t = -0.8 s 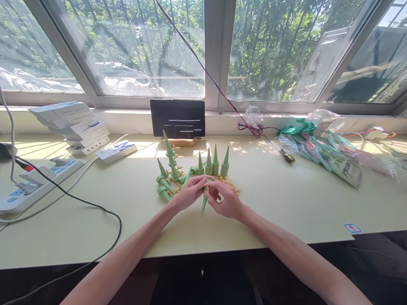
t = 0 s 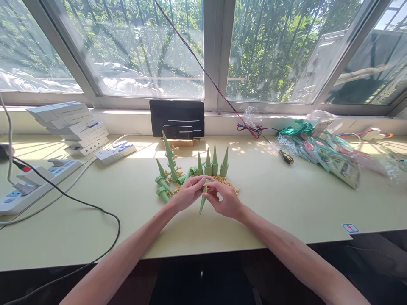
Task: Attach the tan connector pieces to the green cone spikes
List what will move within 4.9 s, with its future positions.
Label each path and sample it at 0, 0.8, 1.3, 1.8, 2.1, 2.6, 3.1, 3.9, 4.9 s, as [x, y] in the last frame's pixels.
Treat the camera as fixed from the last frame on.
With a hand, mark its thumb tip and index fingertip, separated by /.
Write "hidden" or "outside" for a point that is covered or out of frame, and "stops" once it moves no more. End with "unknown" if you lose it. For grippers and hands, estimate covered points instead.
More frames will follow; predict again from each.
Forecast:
green cone spike: [203, 200] [203, 195] [205, 181] [207, 174] [199, 166] [201, 168] [198, 164] [203, 167] [202, 166]
tan connector piece: [207, 188] [208, 187] [212, 182] [214, 179] hidden hidden hidden hidden hidden
left hand: [207, 178]/[216, 181] [206, 177]/[213, 181] [205, 173]/[213, 177] [211, 182]/[210, 182] [203, 176]/[202, 182] [203, 176]/[196, 184] [199, 172]/[196, 182] [204, 176]/[198, 184] [205, 176]/[202, 182]
right hand: [206, 195]/[205, 190] [211, 188]/[206, 185] [215, 178]/[214, 183] [216, 175]/[216, 183] [217, 175]/[217, 180] [215, 177]/[227, 188] [219, 176]/[217, 179] [214, 185]/[211, 185] [216, 176]/[217, 177]

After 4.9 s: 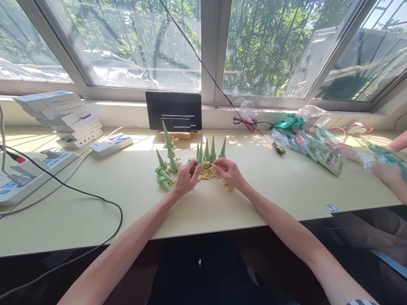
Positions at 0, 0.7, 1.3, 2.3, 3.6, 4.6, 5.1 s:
green cone spike: [200, 156] [199, 156] [206, 169] [205, 189] stops
left hand: [203, 166]/[200, 172] [201, 166]/[199, 166] [209, 176]/[205, 179] [204, 174]/[207, 174] [204, 170]/[204, 174] [205, 172]/[196, 182] [208, 178]/[208, 176]
right hand: [213, 166]/[214, 167] [216, 163]/[214, 164] [216, 163]/[215, 168] [216, 163]/[216, 165] [208, 171]/[206, 172] [212, 167]/[212, 167] [214, 165]/[216, 165]

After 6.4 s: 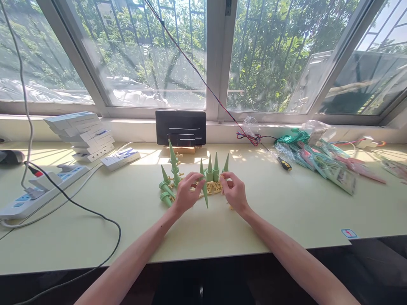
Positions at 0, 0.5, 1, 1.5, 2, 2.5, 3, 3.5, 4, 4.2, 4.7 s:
tan connector piece: [220, 176] [217, 180] [213, 182] stops
right hand: [221, 178]/[220, 179] [218, 181]/[217, 181] [215, 184]/[213, 184] [213, 185]/[212, 186] [213, 185]/[212, 187] [214, 183]/[214, 188] [215, 182]/[216, 191] [215, 183]/[216, 193] [214, 185]/[214, 189] [214, 184]/[217, 193] [212, 186]/[213, 185]

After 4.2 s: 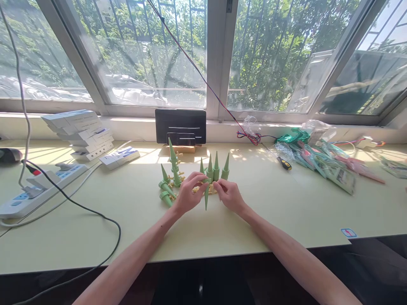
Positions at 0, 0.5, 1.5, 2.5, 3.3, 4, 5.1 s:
left hand: [207, 184]/[210, 180] [206, 182]/[208, 179] [207, 183]/[209, 181] [206, 185]/[209, 181] [214, 190]/[212, 181] stops
right hand: [214, 183]/[217, 192] [213, 185]/[213, 185] [215, 182]/[218, 193] [215, 183]/[219, 195] [215, 182]/[218, 194] [213, 185]/[213, 190] [215, 183]/[218, 193]

